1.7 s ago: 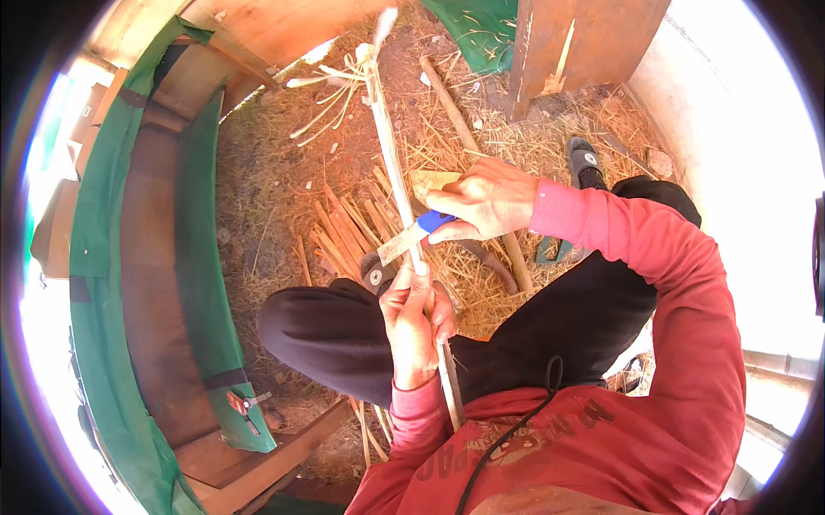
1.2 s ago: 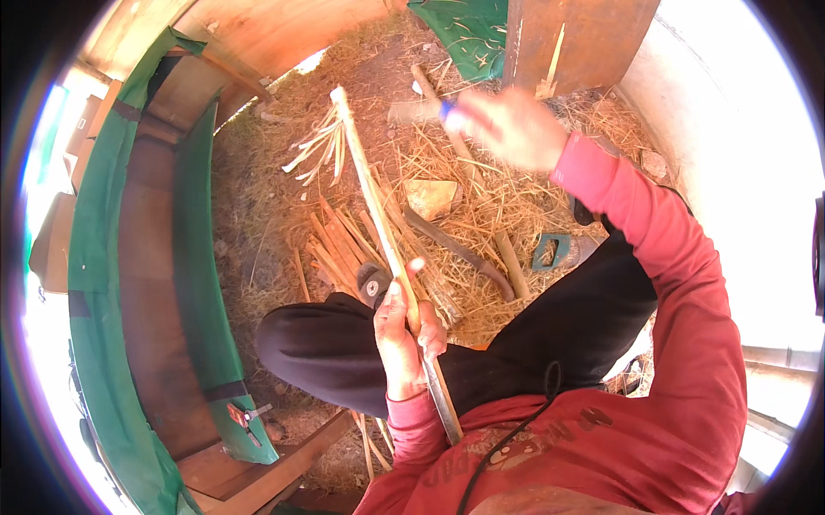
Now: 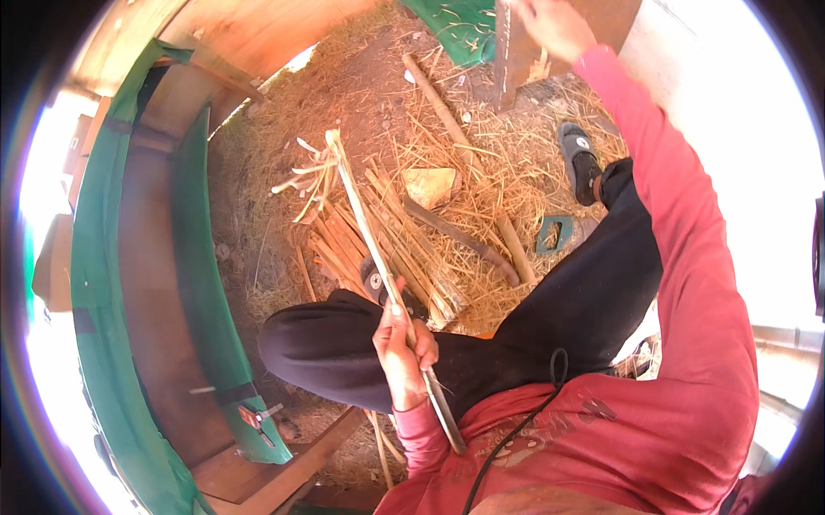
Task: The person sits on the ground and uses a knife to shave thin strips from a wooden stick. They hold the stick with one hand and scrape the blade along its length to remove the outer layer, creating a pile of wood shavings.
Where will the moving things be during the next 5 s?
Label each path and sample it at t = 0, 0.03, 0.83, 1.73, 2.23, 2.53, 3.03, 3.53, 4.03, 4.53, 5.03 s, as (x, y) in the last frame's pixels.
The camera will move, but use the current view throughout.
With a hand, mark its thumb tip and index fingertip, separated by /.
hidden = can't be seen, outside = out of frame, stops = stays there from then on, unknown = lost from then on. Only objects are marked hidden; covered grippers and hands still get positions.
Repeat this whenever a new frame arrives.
long peeled wooden stick: (393, 291) (389, 288) (433, 258) (406, 254) (396, 263) (385, 273) (398, 251) (377, 237) (427, 250) (374, 223) (358, 208)
knife with blue handle: (490, 12) (492, 11) (419, 119) (421, 162) (410, 227) (419, 281) (418, 92) (415, 247) (462, 3) (412, 207) (407, 217)
left hand: (396, 307)/(401, 281) (396, 304)/(401, 277) (432, 293)/(451, 267) (402, 284)/(422, 251) (398, 307)/(405, 261) (414, 328)/(417, 296) (451, 307)/(432, 274) (428, 284)/(418, 265) (468, 305)/(453, 277) (415, 279)/(388, 251) (425, 285)/(387, 251)
right hand: (501, 8)/(519, 14) (490, 20)/(510, 26) (434, 136)/(439, 115) (438, 177)/(451, 151) (432, 246)/(437, 210) (441, 288)/(454, 253) (420, 122)/(451, 108) (436, 256)/(444, 222) (451, 13)/(480, 13) (434, 218)/(439, 187) (419, 230)/(428, 189)

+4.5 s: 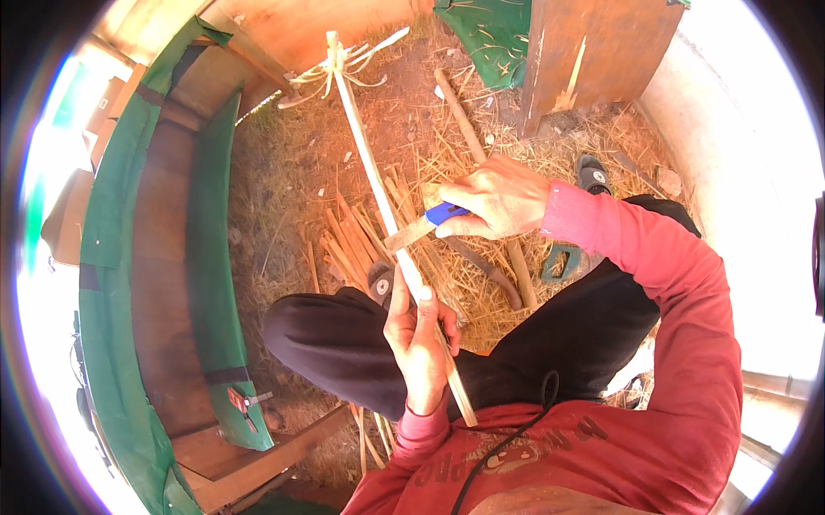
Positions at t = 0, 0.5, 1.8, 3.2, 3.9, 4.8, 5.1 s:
long peeled wooden stick: (393, 229) (381, 213) (456, 227) (408, 236) hidden (386, 225) (383, 224)
knife with blue handle: (432, 219) (426, 228) (462, 58) (415, 186) (425, 70) (454, 110) (415, 212)
left hand: (425, 288)/(403, 258) (433, 295)/(402, 257) (449, 316)/(454, 281) (423, 322)/(435, 284) unknown
right hand: (450, 233)/(459, 204) (435, 242)/(449, 204) (449, 108)/(483, 95) (432, 200)/(456, 172) (428, 87)/(456, 91) (452, 123)/(473, 115) (432, 229)/(446, 194)

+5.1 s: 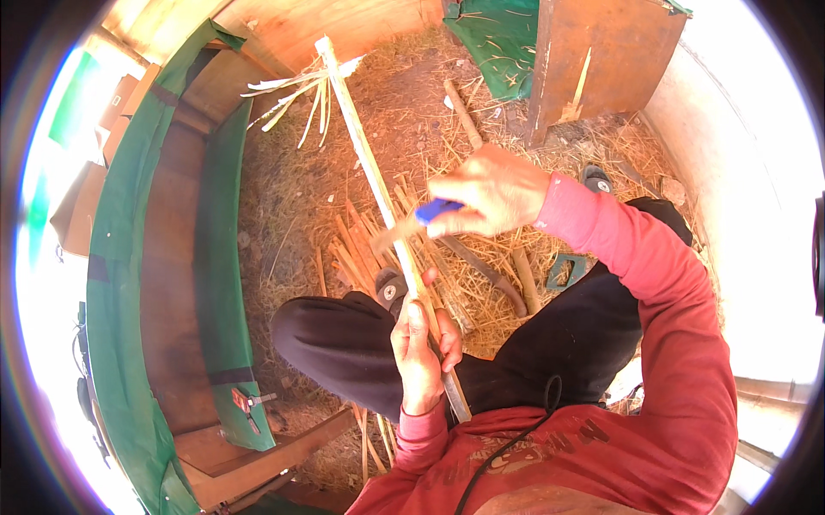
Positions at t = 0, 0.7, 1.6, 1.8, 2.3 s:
long peeled wooden stick: (392, 225) (403, 240) (398, 248) (415, 246) (396, 245)
knife with blue handle: (423, 215) (435, 114) (406, 213) (453, 63) (419, 208)
left hand: (408, 304)/(431, 273) (398, 321)/(449, 294) (391, 319)/(443, 295) (407, 334)/(459, 312) (404, 328)/(432, 294)
right hand: (439, 231)/(452, 198) (435, 142)/(460, 128) (417, 224)/(438, 190) (447, 91)/(478, 85) (432, 215)/(450, 185)

